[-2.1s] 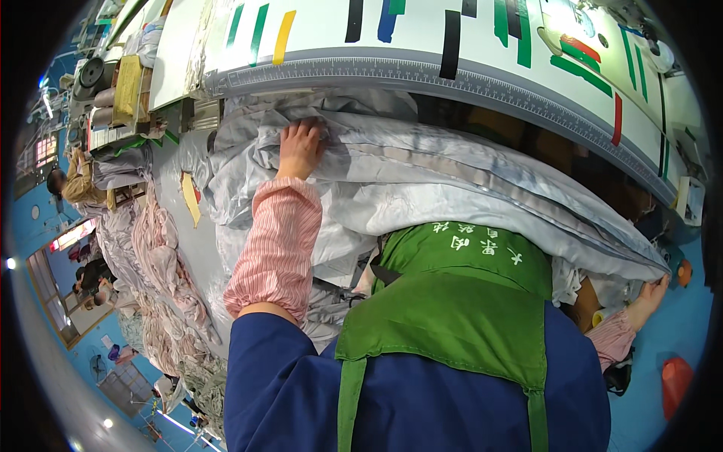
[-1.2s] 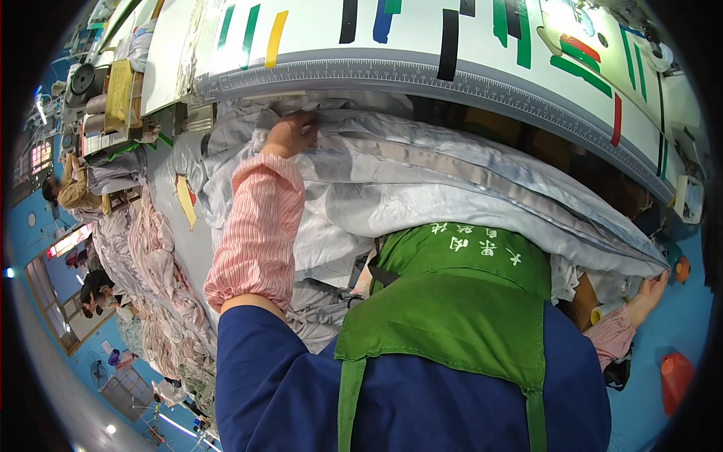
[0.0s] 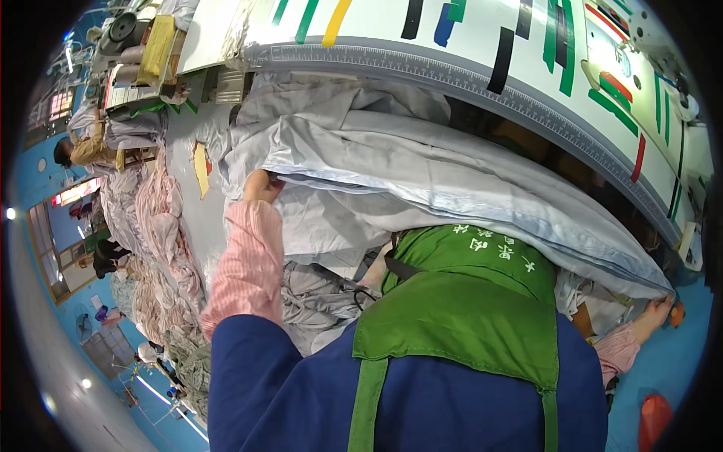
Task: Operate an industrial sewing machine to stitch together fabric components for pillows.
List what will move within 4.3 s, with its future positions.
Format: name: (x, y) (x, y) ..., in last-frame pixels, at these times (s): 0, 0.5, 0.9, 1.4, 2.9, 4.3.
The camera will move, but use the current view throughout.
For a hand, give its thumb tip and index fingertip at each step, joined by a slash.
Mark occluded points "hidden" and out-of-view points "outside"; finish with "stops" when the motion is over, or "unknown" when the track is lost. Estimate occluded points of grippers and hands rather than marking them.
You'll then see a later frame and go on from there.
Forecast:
light gray fabric cover: (429, 181) (437, 178) (430, 183) (444, 182) (425, 182) hidden
left hand: (272, 165)/(277, 162) (256, 140)/(261, 124) (248, 125)/(248, 121) (286, 123)/(292, 108) (257, 108)/(264, 101) unknown
right hand: (670, 293)/(669, 288) (681, 306)/(681, 304) (666, 291)/(665, 291) (671, 295)/(671, 294) (660, 298)/(659, 296) unknown

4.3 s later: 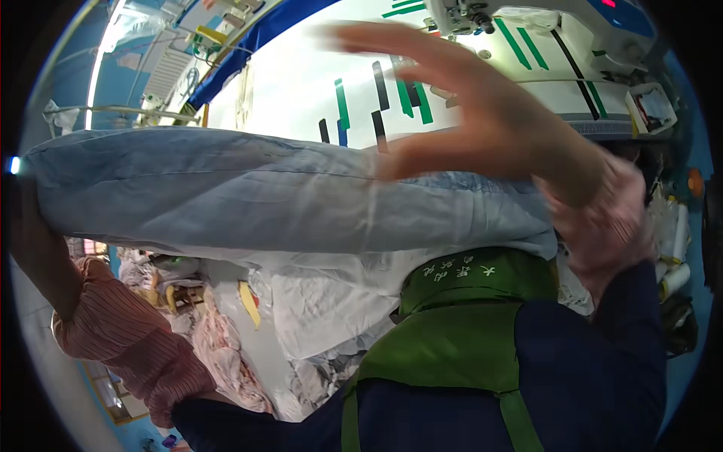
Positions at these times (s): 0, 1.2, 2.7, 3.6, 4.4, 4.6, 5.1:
light gray fabric cover: hidden (367, 191) (330, 252) (448, 189) (484, 139) (468, 134) (441, 142)
right hand: (380, 163)/(354, 44) (479, 169)/(489, 158) (452, 226)/(462, 225) (561, 166)/(576, 156) (578, 84)/(584, 80) (541, 77)/(544, 58) (441, 88)/(438, 80)

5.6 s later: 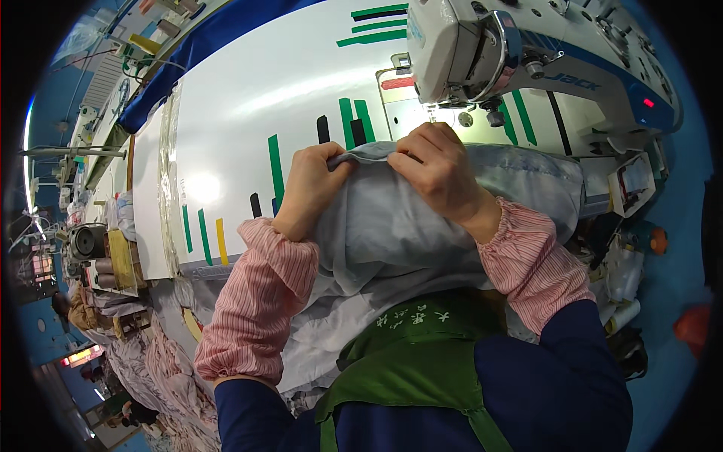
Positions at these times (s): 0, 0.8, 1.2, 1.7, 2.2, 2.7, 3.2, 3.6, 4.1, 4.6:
light gray fabric cover: (384, 232) (396, 242) (419, 238) (413, 227) (404, 236) (404, 231) (407, 230) (407, 221) (438, 221) (462, 207)
left hand: (351, 163)/(345, 162) (368, 155)/(365, 148) (370, 145)/(371, 137) (351, 152)/(350, 146) (350, 158)/(349, 155) (357, 157)/(374, 143) (358, 159)/(387, 143) (355, 160)/(382, 144) (345, 161)/(379, 145) (340, 159)/(375, 140)
right hand: (405, 165)/(401, 161) (416, 144)/(419, 137) (448, 173)/(445, 162) (450, 311)/(446, 292) (384, 149)/(384, 139) (391, 141)/(396, 142) (395, 136)/(413, 135) (406, 133)/(418, 130) (478, 176)/(480, 151) (566, 180)/(568, 174)

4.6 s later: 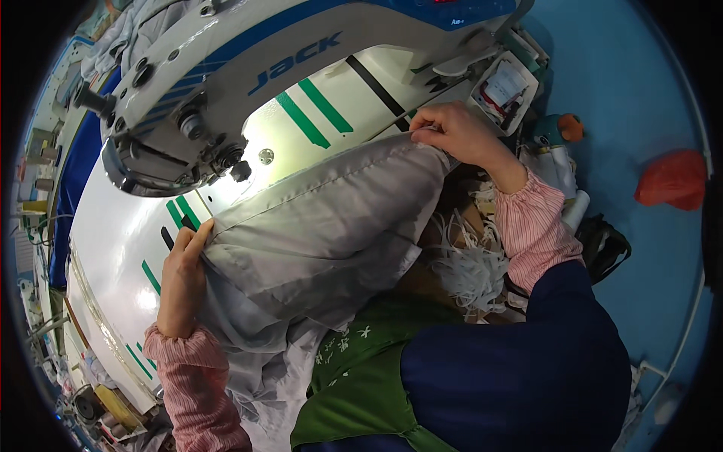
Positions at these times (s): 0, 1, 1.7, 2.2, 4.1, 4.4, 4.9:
light gray fabric cover: (311, 237) (312, 223) (304, 239) (294, 255) (271, 282) (272, 277) (275, 278)
left hand: (195, 255)/(211, 221) (191, 266)/(204, 233) (194, 271)/(208, 236) (200, 272)/(212, 231) (199, 236)/(206, 229) (208, 225)/(201, 225) (218, 220)/(214, 218)
right hand: (415, 139)/(416, 130) (395, 93)/(396, 81) (395, 90)/(396, 80) (399, 86)/(397, 76) (238, 213)/(228, 210) stops

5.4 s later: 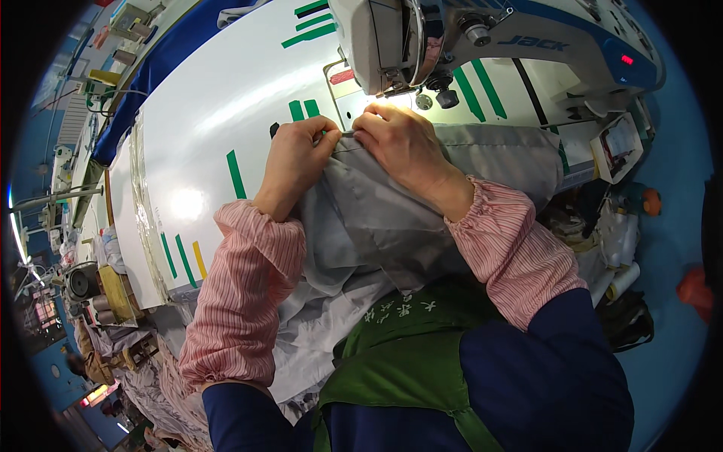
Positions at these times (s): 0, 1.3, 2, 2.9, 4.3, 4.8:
light gray fabric cover: (378, 220) (405, 199) (399, 195) (410, 252) (446, 268) (445, 264)
left hand: (337, 134)/(333, 134) (372, 107)/(362, 94) (356, 92)/(350, 77) (387, 159)/(377, 161) (410, 268)/(402, 261) (341, 275)/(334, 275)
right hand: (361, 134)/(363, 128) (395, 101)/(406, 92) (410, 85)/(409, 83) (387, 212)/(395, 199) (540, 221)/(534, 213) (535, 234)/(533, 225)

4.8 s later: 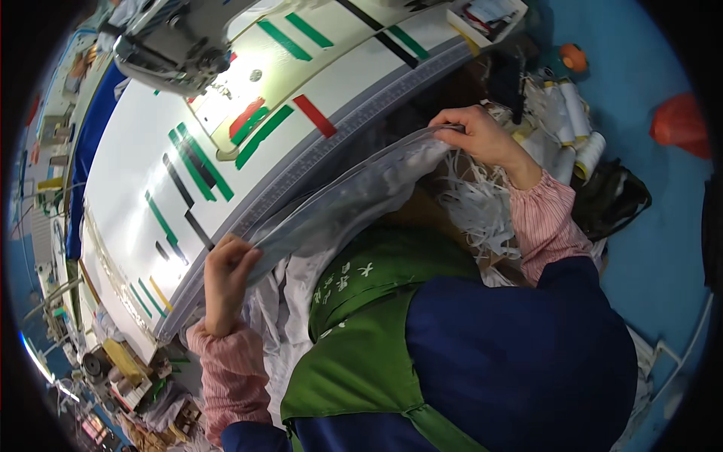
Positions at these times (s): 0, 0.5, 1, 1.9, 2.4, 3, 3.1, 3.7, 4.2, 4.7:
light gray fabric cover: (345, 203) (348, 207) (345, 211) (343, 220) (343, 219) (342, 223) (343, 227) (343, 220) (338, 221) (331, 220)
left hand: (257, 254)/(252, 257) (248, 262)/(243, 264) (252, 263)/(247, 259) (279, 270)/(268, 265) (277, 273)/(273, 270) (280, 286)/(263, 265) (280, 285)/(264, 266) (273, 286)/(263, 283) (270, 291)/(254, 286) (261, 273)/(241, 279)
right hand: (436, 136)/(431, 129) (455, 155)/(444, 142) (473, 163)/(481, 159) (515, 144)/(524, 142) (527, 122)/(536, 120) (585, 113)/(585, 110) (591, 114)/(591, 111) (559, 92)/(561, 92) (558, 87)/(560, 86) (564, 84)/(566, 83)

